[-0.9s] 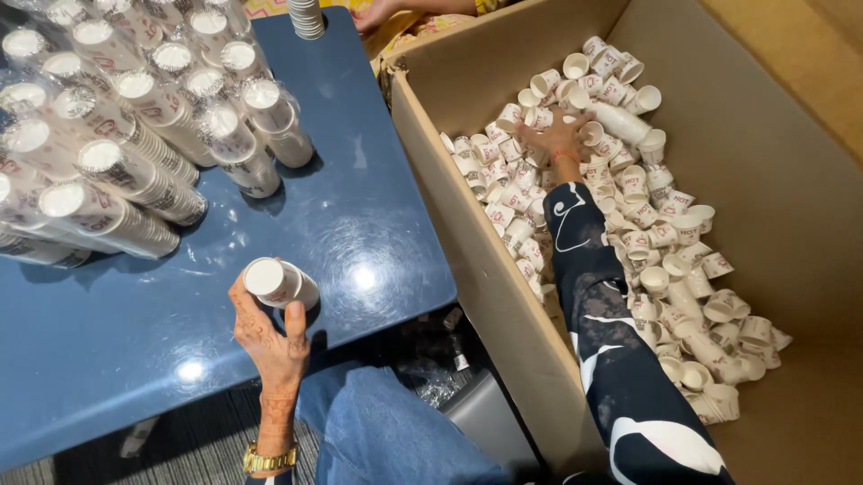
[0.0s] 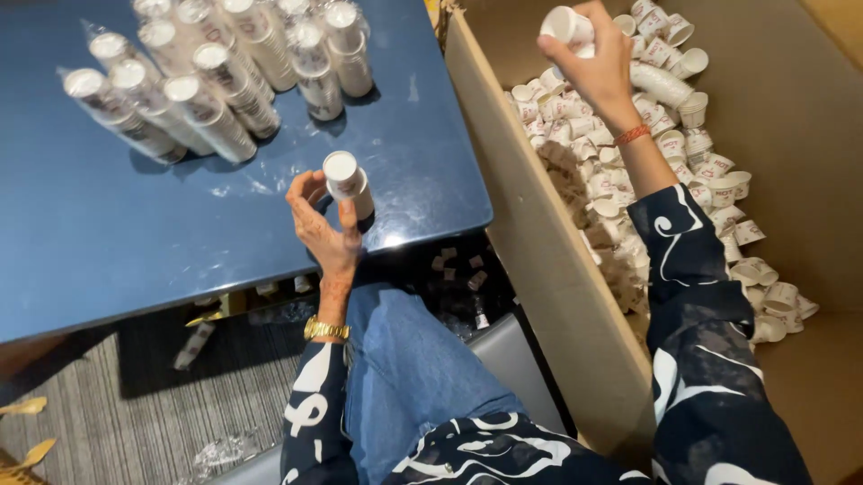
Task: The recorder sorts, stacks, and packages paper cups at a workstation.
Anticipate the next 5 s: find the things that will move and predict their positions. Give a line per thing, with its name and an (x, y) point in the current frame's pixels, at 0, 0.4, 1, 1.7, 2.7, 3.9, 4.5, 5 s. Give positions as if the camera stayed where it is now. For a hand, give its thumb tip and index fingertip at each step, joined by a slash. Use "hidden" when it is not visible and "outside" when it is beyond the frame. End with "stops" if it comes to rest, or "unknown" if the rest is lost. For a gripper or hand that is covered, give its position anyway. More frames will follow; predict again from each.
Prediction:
handful of white paper cups with red print: (569, 31) (400, 134) (410, 133) (415, 149) (404, 147) (398, 171) (401, 159) (381, 173)
left hand: (349, 196)/(312, 172) (323, 186)/(307, 169) (326, 188)/(304, 173) (428, 222)/(403, 193) (368, 175)/(315, 136) (351, 163)/(308, 146) (369, 177)/(336, 153) (377, 184)/(345, 152)
right hand: (543, 42)/(563, 23) (373, 148)/(396, 128) (391, 103)/(393, 116) (404, 103)/(389, 149) (387, 136)/(386, 132) (390, 186)/(406, 158) (395, 183)/(404, 143) (349, 186)/(328, 132)

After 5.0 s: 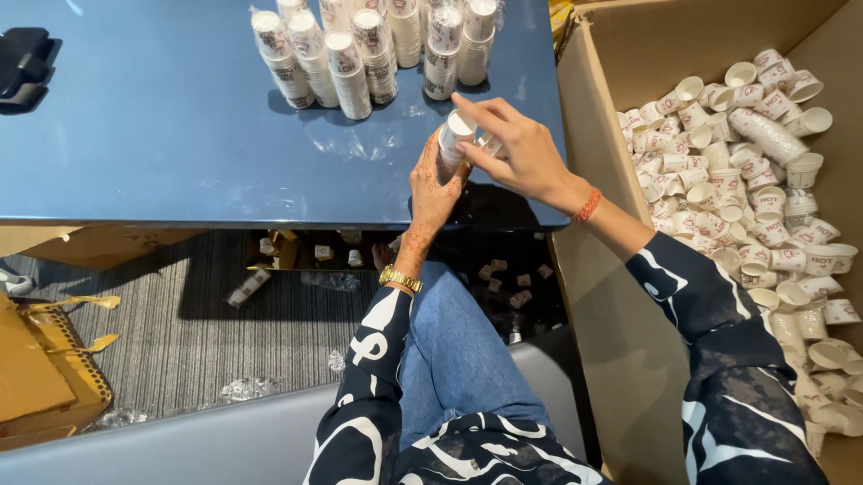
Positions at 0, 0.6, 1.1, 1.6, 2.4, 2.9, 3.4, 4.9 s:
stack of upside-down white paper cups: (453, 145) (452, 144) (460, 145) (461, 146) (452, 136) (448, 128) (450, 135) (453, 143)
handful of white paper cups with red print: (491, 143) (502, 145) (502, 145) (505, 141) (474, 152) (493, 107) (490, 102) hidden
left hand: (470, 160)/(449, 124) (477, 162)/(428, 116) (478, 163)/(448, 120) (478, 164)/(452, 123) (489, 185)/(465, 162) (462, 119)/(452, 81) (472, 136)/(444, 96) (472, 173)/(440, 134)
right hand: (458, 148)/(454, 95) (486, 160)/(512, 107) (492, 161)/(511, 105) (483, 155)/(518, 92) (474, 145)/(473, 153) (499, 103)/(505, 102) (487, 112)/(518, 85) (466, 186)/(474, 165)

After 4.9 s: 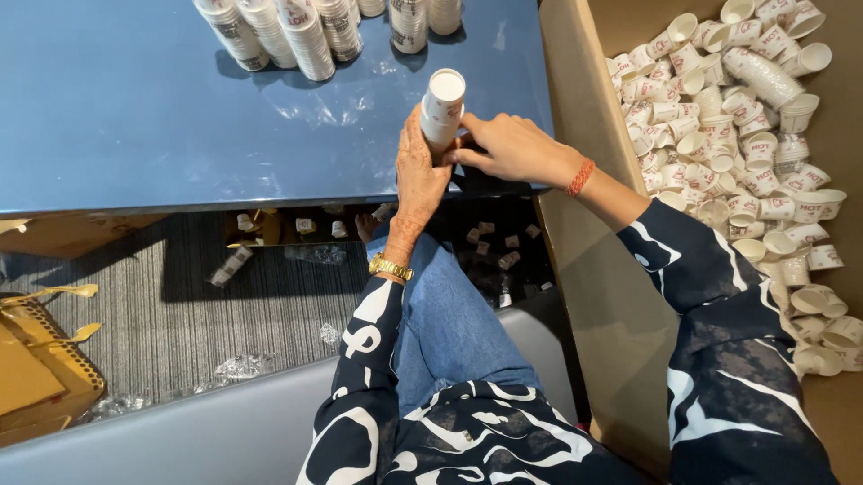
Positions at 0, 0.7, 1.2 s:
stack of upside-down white paper cups: (441, 113) (396, 109) (406, 104)
left hand: (462, 146)/(426, 103) (431, 139)/(376, 100) (442, 138)/(399, 103)
right hand: (456, 160)/(464, 136) (500, 149)/(478, 138) (644, 112)/(630, 86)

